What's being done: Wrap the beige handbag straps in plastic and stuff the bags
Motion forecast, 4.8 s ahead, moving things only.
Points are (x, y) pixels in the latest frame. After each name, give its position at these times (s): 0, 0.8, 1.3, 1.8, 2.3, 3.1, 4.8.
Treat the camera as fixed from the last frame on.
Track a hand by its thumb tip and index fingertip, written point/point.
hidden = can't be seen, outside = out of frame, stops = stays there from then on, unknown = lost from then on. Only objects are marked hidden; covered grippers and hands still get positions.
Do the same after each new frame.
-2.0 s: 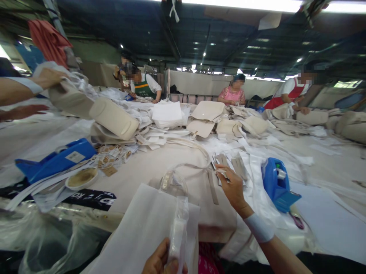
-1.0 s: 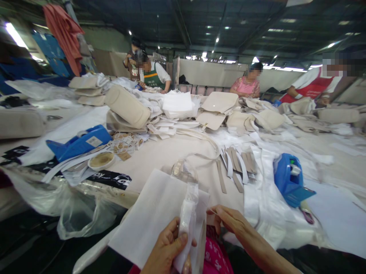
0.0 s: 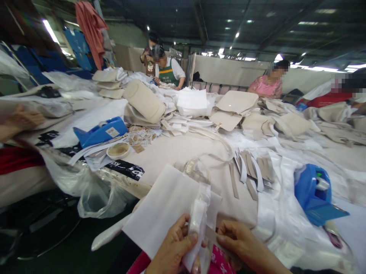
plastic-wrapped beige strap: (198, 215) (198, 215) (199, 216) (196, 227) (195, 233) (193, 246) hidden
beige and white paper strip: (210, 234) (184, 220) (184, 220) (186, 221) (190, 224) (188, 231) hidden
left hand: (198, 231)/(197, 225) (200, 230)/(200, 236) (201, 230)/(200, 237) (205, 231)/(203, 241) (203, 229)/(206, 237) (203, 229)/(206, 231) unknown
right hand: (212, 236)/(220, 240) (208, 234)/(209, 234) (220, 263)/(206, 250) (193, 224)/(192, 231) (201, 226)/(198, 222) (194, 221)/(189, 225) (342, 193)/(340, 198)

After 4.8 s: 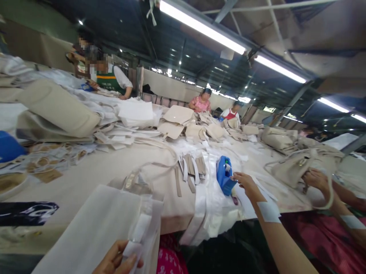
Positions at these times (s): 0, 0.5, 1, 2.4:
beige handbag covered in white foam: hidden hidden (86, 250) (80, 259)
plastic-wrapped beige strap: hidden hidden (139, 232) (135, 245)
piece of clear tape: hidden hidden (234, 193) (136, 256)
right hand: (234, 170)/(234, 174) (236, 181)/(239, 178) (237, 193)/(238, 196) (138, 257)/(143, 271)

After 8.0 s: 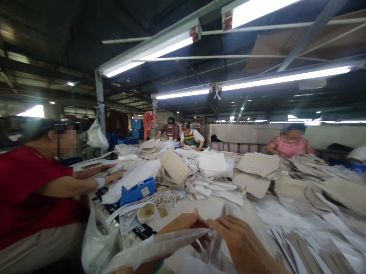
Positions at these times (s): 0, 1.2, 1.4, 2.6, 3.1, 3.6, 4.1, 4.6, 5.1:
plastic-wrapped beige strap: (172, 240) (210, 247) (213, 248) (213, 247) (197, 244) (201, 232) (208, 218) (202, 224) (206, 225)
right hand: (226, 234)/(209, 229) (212, 198)/(206, 204) (212, 204)/(206, 211) unknown

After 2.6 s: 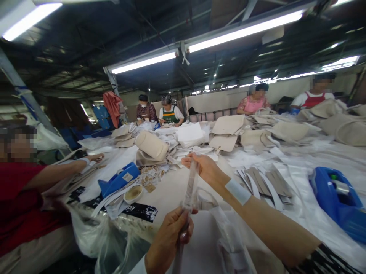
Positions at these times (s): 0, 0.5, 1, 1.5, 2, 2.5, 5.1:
plastic-wrapped beige strap: (188, 199) (173, 203) (175, 193) (180, 180) (176, 187) (180, 187) hidden
left hand: (190, 208)/(197, 213) (174, 184)/(179, 183) (175, 181)/(178, 182) (184, 197)/(191, 198) (173, 185)/(179, 177) (179, 194)/(185, 186) unknown

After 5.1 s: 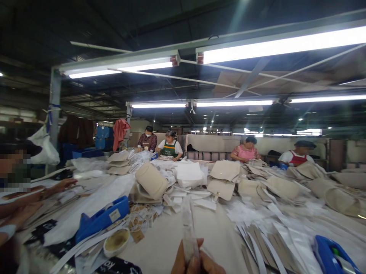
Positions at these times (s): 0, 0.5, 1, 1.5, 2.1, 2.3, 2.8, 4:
plastic-wrapped beige strap: hidden hidden (194, 266) (194, 271) (196, 264) (193, 257) (194, 265) outside

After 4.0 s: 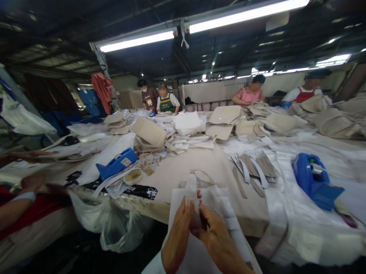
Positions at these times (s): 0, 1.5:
left hand: (192, 201)/(197, 193) (188, 198)/(186, 189)
right hand: (195, 229)/(192, 223) (191, 216)/(193, 215)

